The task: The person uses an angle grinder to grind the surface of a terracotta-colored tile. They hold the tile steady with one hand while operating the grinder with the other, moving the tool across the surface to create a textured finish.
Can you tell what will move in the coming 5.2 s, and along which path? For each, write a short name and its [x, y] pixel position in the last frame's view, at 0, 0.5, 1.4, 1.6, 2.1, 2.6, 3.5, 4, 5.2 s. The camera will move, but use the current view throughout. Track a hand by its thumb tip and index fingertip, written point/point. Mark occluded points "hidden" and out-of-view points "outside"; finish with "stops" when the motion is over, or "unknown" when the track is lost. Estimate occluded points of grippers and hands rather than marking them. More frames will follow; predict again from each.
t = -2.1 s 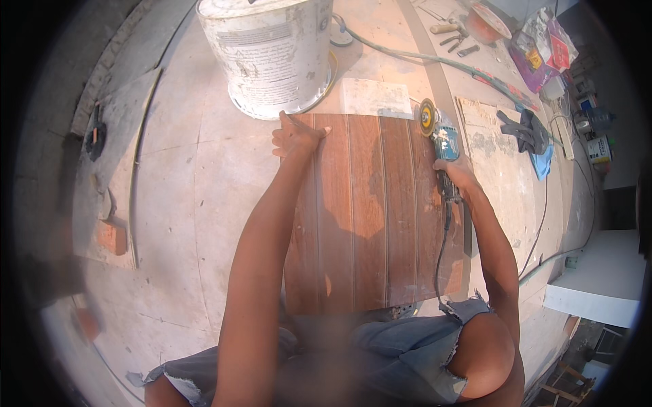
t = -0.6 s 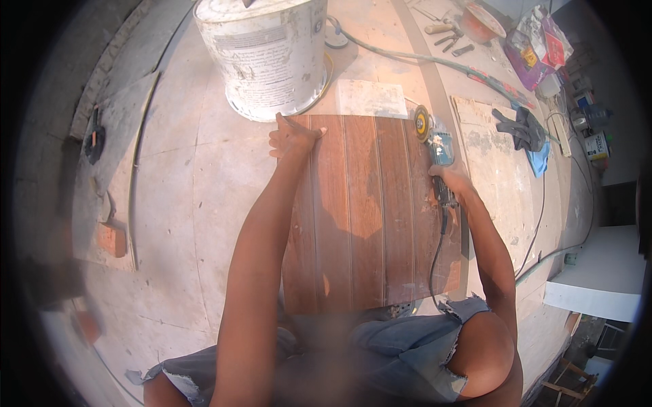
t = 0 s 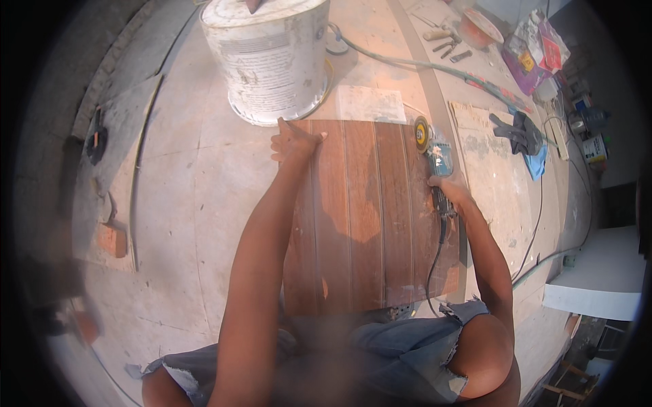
teal angle grinder with yellow disc: [439, 161] [438, 163] [439, 166] [439, 167] [439, 168] [440, 158] [499, 204] [510, 224] [497, 220]
terracotta wood-pattern tile: [365, 215] [364, 215] [365, 216] [365, 216] [364, 215] [361, 216] [369, 203] [369, 203] [351, 205]
left hand: [323, 137]/[279, 120] [323, 138]/[278, 121] [323, 137]/[278, 121] [323, 137]/[278, 121] [324, 137]/[278, 121] [322, 139]/[276, 123] [382, 168]/[373, 140] [331, 275]/[356, 265] [283, 192]/[283, 193]
right hand: [431, 183]/[434, 180] [429, 186]/[432, 182] [430, 188]/[433, 185] [430, 189]/[433, 186] [430, 190]/[435, 185] [429, 182]/[435, 174] [482, 215]/[485, 209] [496, 233]/[499, 227] [478, 232]/[483, 229]

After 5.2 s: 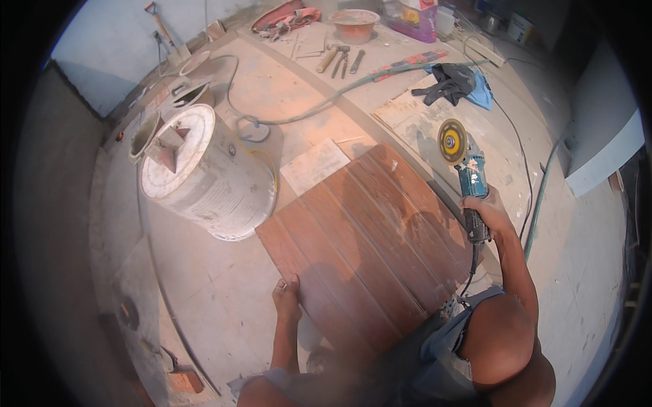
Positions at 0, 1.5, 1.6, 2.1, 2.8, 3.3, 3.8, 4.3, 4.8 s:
teal angle grinder with yellow disc: [472, 178] [415, 153] [414, 152] [412, 151] [407, 149] [405, 147] stops
terracotta wood-pattern tile: [359, 249] [364, 260] [365, 260] [366, 260] [368, 260] [371, 256] stops
left hand: [295, 276]/[296, 277] [321, 203]/[276, 203] [326, 199]/[281, 201] [328, 196]/[286, 198] [322, 200]/[288, 198] [320, 198]/[301, 201] stops
right hand: [462, 202]/[467, 194] [418, 174]/[417, 163] [417, 172]/[417, 163] [415, 172]/[415, 164] [412, 170]/[413, 163] stops

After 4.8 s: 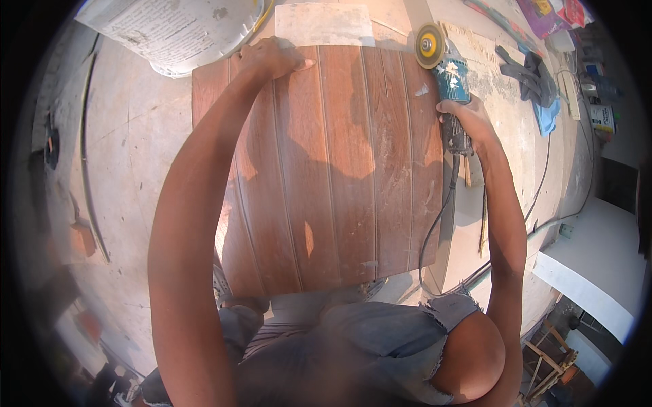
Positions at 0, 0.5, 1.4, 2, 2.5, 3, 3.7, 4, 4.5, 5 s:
teal angle grinder with yellow disc: [452, 81] [452, 83] [454, 94] [453, 100] [454, 103] [454, 110] [454, 116] [454, 119] [453, 119] [454, 104]
left hand: [310, 63]/[289, 57] [308, 62]/[287, 55] [310, 61]/[287, 50] [312, 61]/[282, 47] [309, 59]/[278, 48] [312, 60]/[290, 54] [311, 59]/[283, 45] [312, 59]/[277, 41] stops
right hand: [439, 107]/[444, 102] [440, 109]/[445, 104] [440, 118]/[445, 113] [442, 125]/[446, 118] [442, 130]/[446, 122] [441, 135]/[445, 126] [440, 142]/[443, 126] [441, 145]/[444, 129] [440, 144]/[441, 131] [439, 129]/[443, 119]

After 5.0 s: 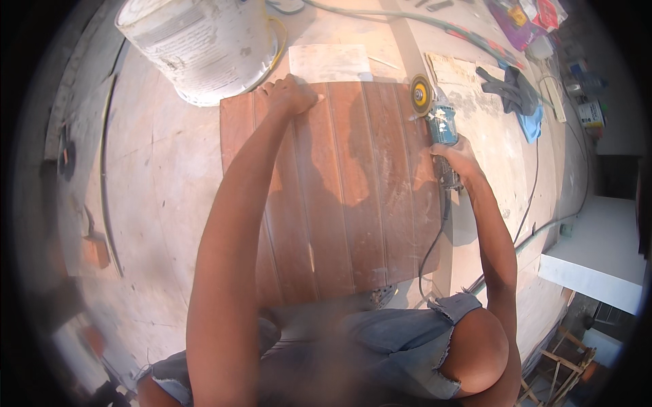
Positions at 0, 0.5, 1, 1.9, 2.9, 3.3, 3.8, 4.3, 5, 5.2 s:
teal angle grinder with yellow disc: [443, 125] [441, 114] [439, 104] [438, 108] [441, 127] [441, 131] [442, 135] [440, 124] [436, 108] [435, 111]
right hand: [432, 149]/[435, 140] [432, 135]/[434, 131] [431, 127]/[433, 125] [431, 132]/[434, 128] [433, 149]/[436, 139] [432, 154]/[435, 144] [432, 158]/[435, 147] [430, 146]/[433, 138] [428, 130]/[430, 125] [428, 135]/[430, 129]

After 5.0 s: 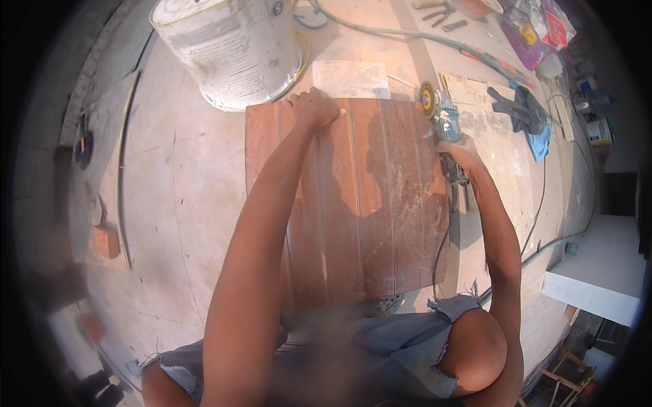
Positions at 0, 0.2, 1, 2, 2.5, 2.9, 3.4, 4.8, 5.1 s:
teal angle grinder with yellow disc: [447, 125] [446, 128] [448, 145] [456, 148] [504, 222] [505, 250] [502, 235] [494, 246] [495, 240]
terracotta wood-pattern tile: [354, 196] [353, 197] [350, 198] [347, 195] [344, 188] [344, 188] [333, 184] [311, 181] [307, 183]
left hand: [343, 111]/[313, 93] [341, 111]/[311, 94] [339, 110]/[310, 93] [342, 113]/[316, 100] [387, 135]/[376, 106] [348, 247]/[378, 234] [258, 249]/[255, 249] [205, 193]/[212, 197] [194, 241]/[212, 229]
right hand: [439, 146]/[441, 141] [439, 150]/[441, 145] [440, 166]/[443, 156] [447, 170]/[453, 160] [485, 232]/[488, 225] [488, 257]/[491, 252] [485, 241]/[484, 238] [474, 256]/[476, 250] [477, 250]/[479, 244]

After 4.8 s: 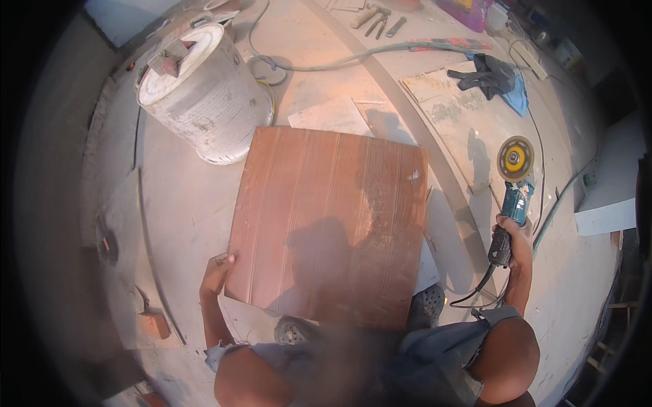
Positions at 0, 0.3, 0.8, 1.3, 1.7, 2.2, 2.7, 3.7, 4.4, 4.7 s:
terracotta wood-pattern tile: [329, 222] [326, 224] [324, 229] [321, 226] [337, 214] [338, 216] [320, 211] [331, 209] [337, 201] [341, 202]
left hand: [230, 253]/[239, 258] [230, 299]/[245, 286] [264, 298]/[270, 292] [246, 280]/[245, 268] [248, 239]/[249, 229] [289, 282]/[274, 274] [249, 254]/[236, 245] [260, 241]/[249, 231] [268, 231]/[255, 222] [268, 228]/[258, 221]

